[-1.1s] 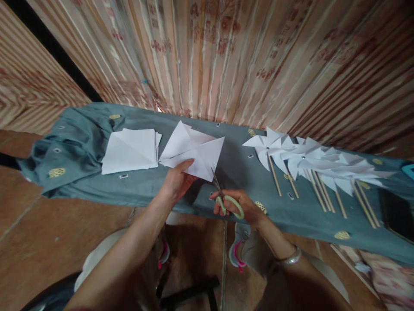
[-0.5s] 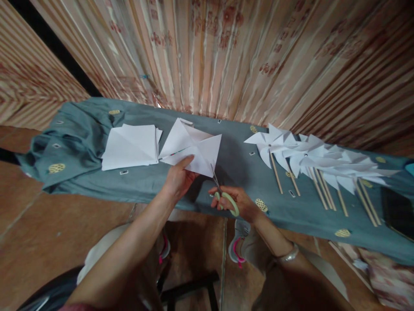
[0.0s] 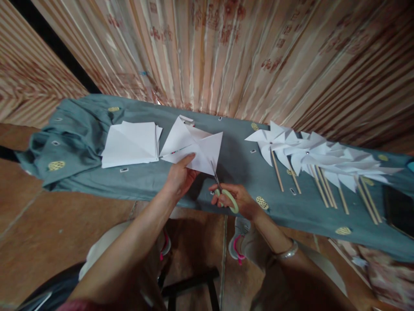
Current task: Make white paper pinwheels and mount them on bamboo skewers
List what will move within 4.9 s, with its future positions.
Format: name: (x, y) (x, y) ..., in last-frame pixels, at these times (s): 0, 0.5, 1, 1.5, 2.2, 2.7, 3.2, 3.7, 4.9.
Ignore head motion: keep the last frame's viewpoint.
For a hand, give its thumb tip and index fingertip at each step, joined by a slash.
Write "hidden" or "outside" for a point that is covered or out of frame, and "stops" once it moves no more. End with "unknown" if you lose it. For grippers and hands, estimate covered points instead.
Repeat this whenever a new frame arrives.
white paper square with diagonal slits: (193, 147) (194, 147) (194, 147) (194, 146) (193, 146) (192, 149) (192, 150) (197, 152) (200, 155)
left hand: (195, 155)/(196, 146) (196, 156)/(197, 146) (196, 156)/(197, 147) (195, 156)/(197, 149) (195, 156)/(197, 145) (201, 158)/(198, 145) (207, 162)/(199, 147) (210, 166)/(205, 154) (213, 170)/(206, 167)

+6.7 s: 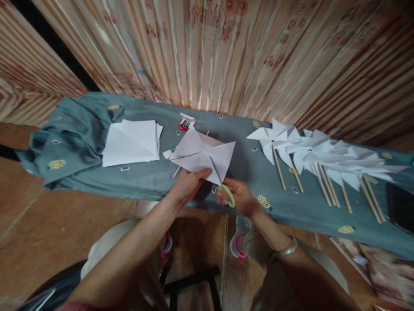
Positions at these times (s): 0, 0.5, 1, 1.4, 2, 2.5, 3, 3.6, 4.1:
white paper square with diagonal slits: (203, 155) (204, 156) (204, 155) (203, 153) (211, 162) (211, 164) stops
scissors with pale green handles: (222, 186) (222, 186) (222, 186) (222, 190) (259, 165) stops
left hand: (217, 170)/(208, 165) (215, 171)/(208, 164) (216, 171)/(208, 163) (215, 169)/(207, 161) (217, 175)/(214, 166) (216, 176)/(214, 169) (207, 182)/(214, 170) (209, 186)/(211, 173) (209, 188)/(210, 173)
right hand: (212, 196)/(217, 193) (212, 196)/(215, 191) (211, 195)/(215, 191) (211, 199)/(212, 190) (260, 175)/(265, 162) (226, 187)/(219, 170) (215, 177)/(210, 166) (224, 170)/(221, 161) (222, 169)/(215, 166)

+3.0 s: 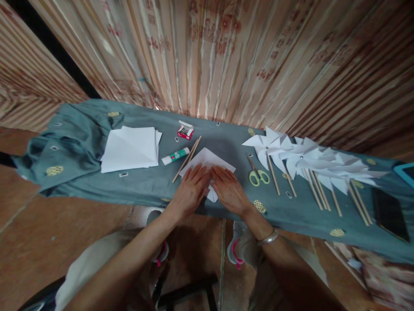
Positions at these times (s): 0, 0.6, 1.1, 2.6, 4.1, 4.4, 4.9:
white paper square with diagonal slits: (208, 169) (208, 172) (207, 171) (208, 172) (209, 180) (209, 179) (205, 182)
left hand: (205, 188)/(212, 176) (207, 192)/(209, 179) (207, 193)/(209, 179) (204, 200)/(208, 181) (203, 207)/(209, 198) (203, 205)/(211, 191) (217, 217)/(211, 194)
right hand: (213, 183)/(208, 172) (221, 176)/(218, 167) (220, 175)/(213, 172) (215, 204)/(213, 181) (223, 204)/(216, 188) (221, 201)/(213, 193) (193, 165)/(183, 158)

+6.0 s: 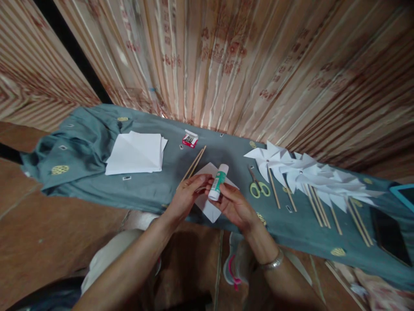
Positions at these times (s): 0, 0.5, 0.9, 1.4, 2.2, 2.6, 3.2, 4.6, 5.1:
green and white glue stick: (218, 183) (228, 186) (230, 196) (247, 187) (221, 180) (218, 182) (217, 179) (217, 178) (234, 169)
white glue stick cap: (223, 169) (213, 187) (219, 204) (217, 216) (216, 230) (216, 226) (216, 214) (216, 214) (215, 210)
left hand: (208, 176)/(213, 177) (220, 194)/(218, 184) (227, 207)/(224, 213) (223, 223)/(220, 225) (217, 235)/(222, 225) (216, 231)/(223, 220) (215, 219)/(218, 214) (215, 219)/(219, 212) (217, 216)/(220, 204)
right hand: (218, 187)/(210, 183) (237, 187)/(236, 180) (230, 187)/(228, 190) (256, 176)/(250, 180) (217, 183)/(216, 179) (213, 187)/(212, 184) (211, 185)/(215, 183) (212, 182)/(216, 183) (240, 165)/(240, 169)

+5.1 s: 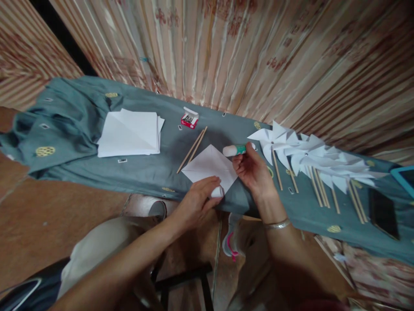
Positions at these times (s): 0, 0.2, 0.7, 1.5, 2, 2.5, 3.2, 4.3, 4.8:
green and white glue stick: (239, 149) (238, 165) (229, 170) (218, 171) (186, 148) (185, 149) (181, 150) stops
white glue stick cap: (217, 192) (209, 179) (210, 181) (203, 178) (174, 155) (172, 155) stops
left hand: (219, 198)/(222, 186) (216, 186)/(215, 177) (220, 188)/(219, 178) (210, 183)/(212, 179) (179, 157)/(178, 151) (187, 163)/(188, 149) (209, 194)/(218, 185) (213, 190)/(221, 177) (214, 190)/(220, 180)
right hand: (246, 143)/(245, 149) (245, 156)/(239, 159) (235, 166)/(231, 166) (219, 170)/(218, 169) (228, 176)/(225, 169) (222, 200)/(221, 188) (224, 180)/(220, 178) (221, 179)/(219, 178) (221, 179)/(219, 177)

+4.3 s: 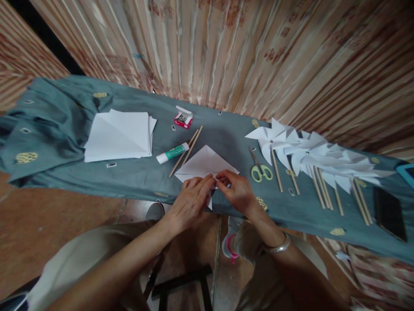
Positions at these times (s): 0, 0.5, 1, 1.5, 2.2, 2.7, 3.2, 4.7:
white paper square with diagonal slits: (208, 172) (207, 172) (207, 171) (208, 172) (210, 172) (209, 176) (216, 173) (215, 187)
left hand: (208, 195)/(216, 180) (209, 194)/(216, 183) (210, 190)/(215, 179) (209, 187)/(214, 175) (199, 177)/(209, 165) (194, 191)/(196, 183) (200, 189)/(203, 176) (199, 177)/(212, 164)
right hand: (217, 182)/(215, 180) (217, 182)/(215, 180) (216, 182)/(214, 181) (217, 185)/(209, 181) (234, 168)/(231, 158) (233, 174)/(230, 165) (245, 184)/(240, 178) (230, 208)/(222, 196)

